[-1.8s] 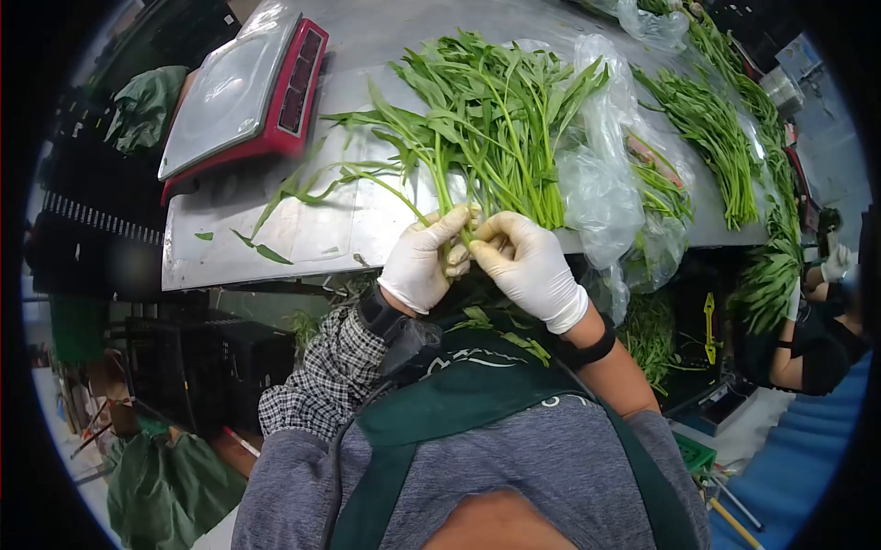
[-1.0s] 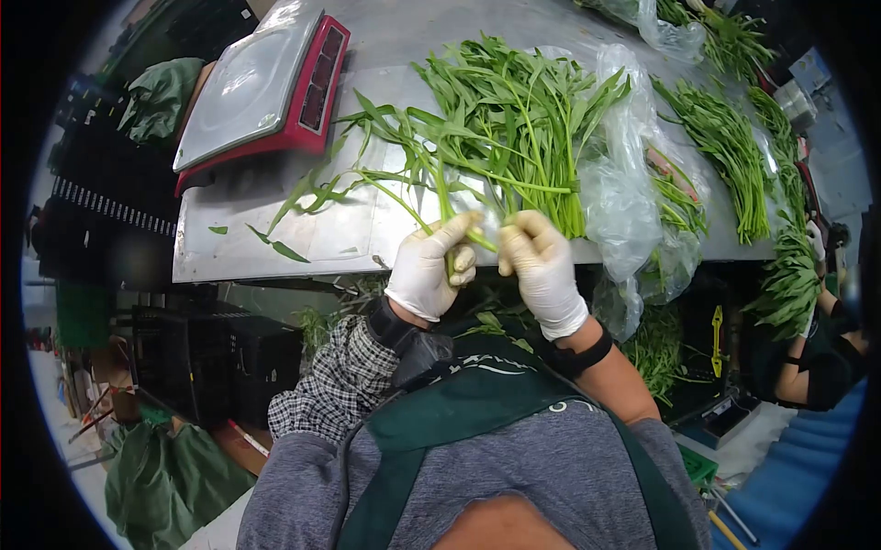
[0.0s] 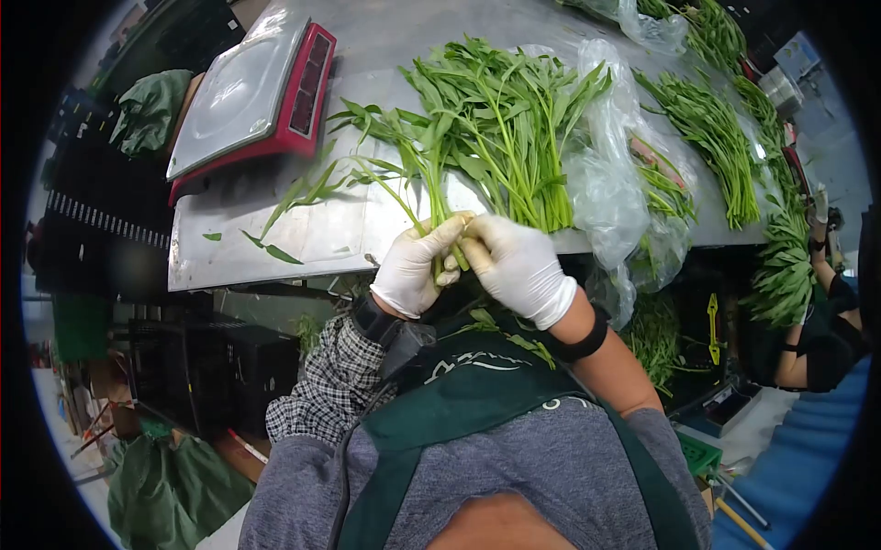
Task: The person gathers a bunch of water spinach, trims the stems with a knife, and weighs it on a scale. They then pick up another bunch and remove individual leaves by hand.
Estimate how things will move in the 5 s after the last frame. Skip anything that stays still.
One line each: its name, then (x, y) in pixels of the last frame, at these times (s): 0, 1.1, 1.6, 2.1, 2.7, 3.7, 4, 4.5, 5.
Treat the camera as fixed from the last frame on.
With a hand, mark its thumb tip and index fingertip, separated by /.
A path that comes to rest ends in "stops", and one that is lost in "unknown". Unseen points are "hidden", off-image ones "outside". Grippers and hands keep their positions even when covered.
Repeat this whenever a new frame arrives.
bunch of water spinach: (417, 176) (405, 181) (397, 176) (391, 181) (400, 170) (391, 171) (392, 175) (376, 170) (411, 183)
left hand: (446, 218)/(461, 219) (463, 228)/(472, 231) (431, 206)/(441, 209) (416, 203)/(434, 204) (433, 201)/(449, 205) (434, 200)/(444, 198) (420, 205)/(434, 198) (419, 211)/(435, 207) (468, 230)/(479, 223)
right hand: (471, 241)/(478, 234) (476, 231)/(488, 223) (498, 251)/(499, 255) (486, 271)/(498, 248) (540, 257)/(553, 251) (540, 241)/(532, 242) (513, 245)/(512, 229) (490, 187)/(492, 185) (485, 227)/(484, 219)

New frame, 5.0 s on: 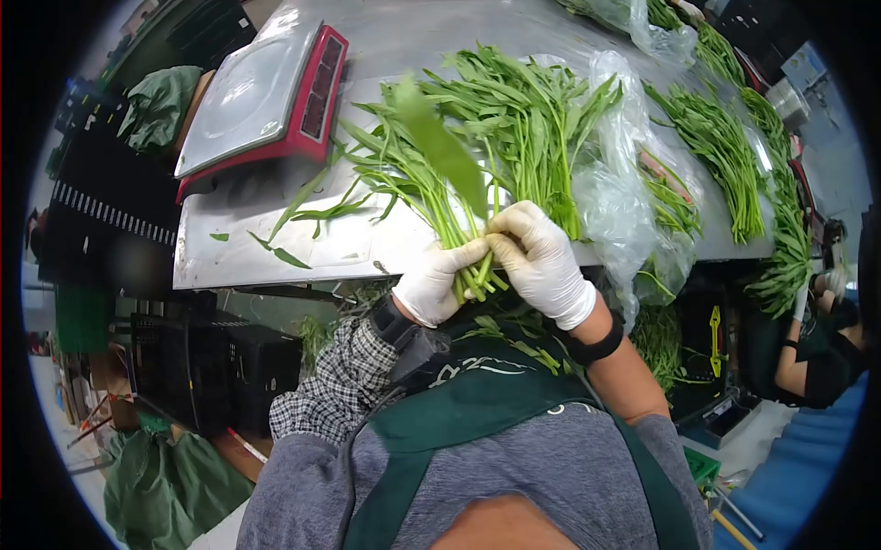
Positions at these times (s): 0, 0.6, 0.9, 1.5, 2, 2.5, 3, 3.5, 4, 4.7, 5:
bunch of water spinach: (423, 192) (425, 179) (398, 176) (411, 197) (410, 194) (406, 194) (387, 184) (401, 180) (420, 184) (387, 177) (412, 190)
left hand: (478, 241)/(488, 234) (468, 224)/(490, 222) (433, 205)/(464, 206) (478, 252)/(491, 245) (473, 249)/(481, 245) (452, 254)/(469, 253) (443, 237)/(451, 236) (447, 221)/(464, 219) (481, 232)/(495, 231) (451, 223)/(461, 219) (474, 242)/(482, 235)
right hand: (496, 239)/(494, 231) (614, 281)/(607, 248) (536, 225)/(546, 219) (495, 265)/(493, 267) (497, 275)/(502, 273) (501, 251)/(497, 234) (489, 296)/(493, 292) (565, 243)/(571, 237) (542, 248)/(545, 242) (509, 271)/(524, 255) (510, 265)/(517, 258)

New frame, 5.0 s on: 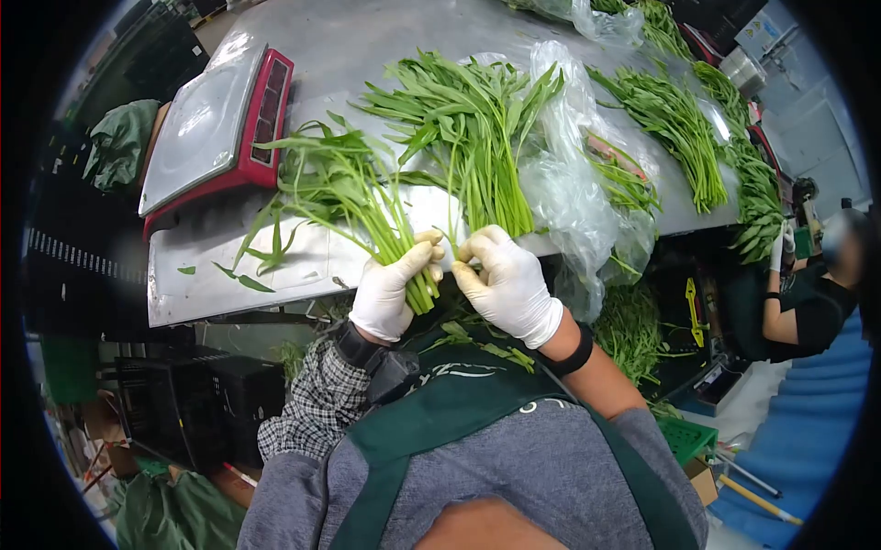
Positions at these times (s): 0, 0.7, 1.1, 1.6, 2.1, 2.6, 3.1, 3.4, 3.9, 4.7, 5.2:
bunch of water spinach: (358, 203) (368, 199) (318, 196) (346, 193) (353, 202) (332, 200) (345, 200) (355, 198) (357, 199) (343, 196) (352, 202)
left hand: (424, 246)/(432, 238) (434, 253)/(437, 247) (374, 219)/(385, 213) (399, 226)/(408, 218) (412, 239)/(425, 230) (386, 231)/(398, 226) (403, 236)/(410, 229) (404, 231)/(415, 230) (414, 230)/(423, 226) (403, 228)/(412, 221) (407, 232)/(419, 228)
right hand: (462, 264)/(468, 256) (447, 251)/(453, 244) (474, 284)/(482, 277) (543, 299)/(546, 286) (523, 220)/(524, 213) (537, 278)/(542, 278) (500, 232)/(508, 223) (528, 214)/(531, 218) (487, 241)/(504, 236) (494, 227)/(506, 226) (497, 218)/(511, 215)

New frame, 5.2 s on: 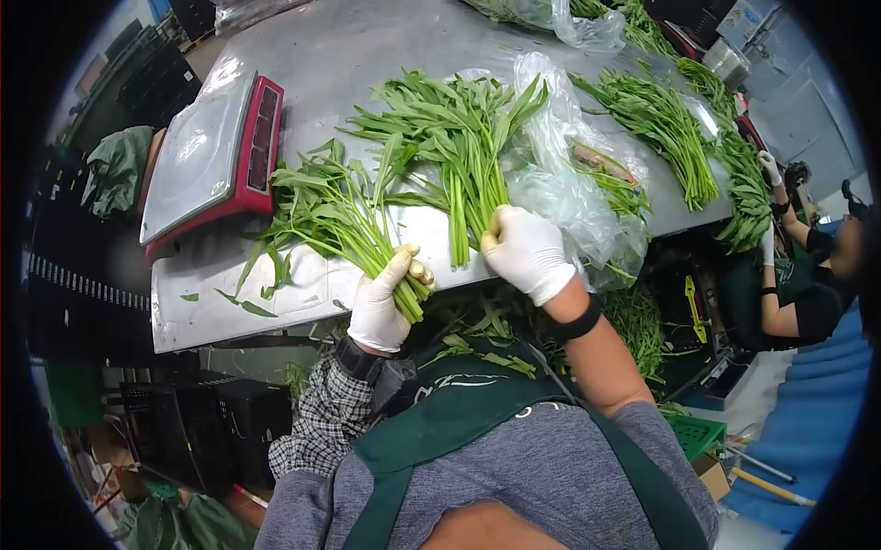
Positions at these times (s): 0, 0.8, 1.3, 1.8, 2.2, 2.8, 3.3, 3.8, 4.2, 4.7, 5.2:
bunch of water spinach: (347, 227) (359, 231) (343, 221) (369, 232) (371, 231) (357, 222) (353, 220) (379, 202) (390, 198) (375, 198) (389, 192)
left hand: (402, 254)/(413, 249) (413, 270)/(426, 258) (389, 252)/(401, 235) (425, 264)/(436, 255) (429, 269)/(437, 262) (402, 250)/(410, 244) (394, 247)/(408, 236) (439, 220)/(447, 218) (446, 223)/(458, 222) (427, 226)/(434, 223) (440, 232)/(445, 225)
right hand: (488, 234)/(501, 230) (478, 254)/(484, 245) (491, 246)/(506, 239) (443, 289)/(449, 279) (434, 254)/(436, 255) (648, 271)/(647, 236) (481, 212)/(487, 191) (482, 207)/(484, 203) (472, 223)/(475, 219) (488, 278)/(497, 270) (451, 263)/(462, 253)

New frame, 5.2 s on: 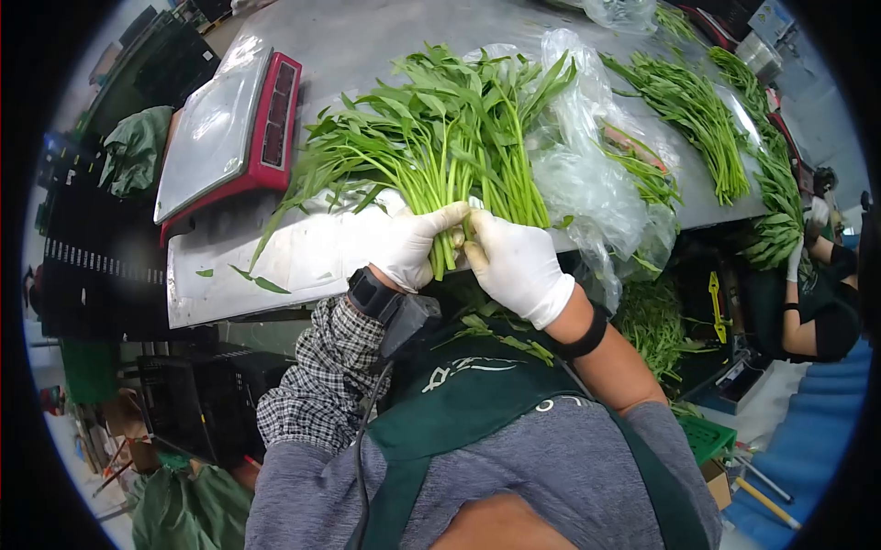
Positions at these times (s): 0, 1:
bunch of water spinach: (406, 168) (372, 191)
left hand: (458, 211)/(465, 204) (414, 228)/(426, 215)
right hand: (469, 244)/(481, 234) (481, 203)/(474, 203)

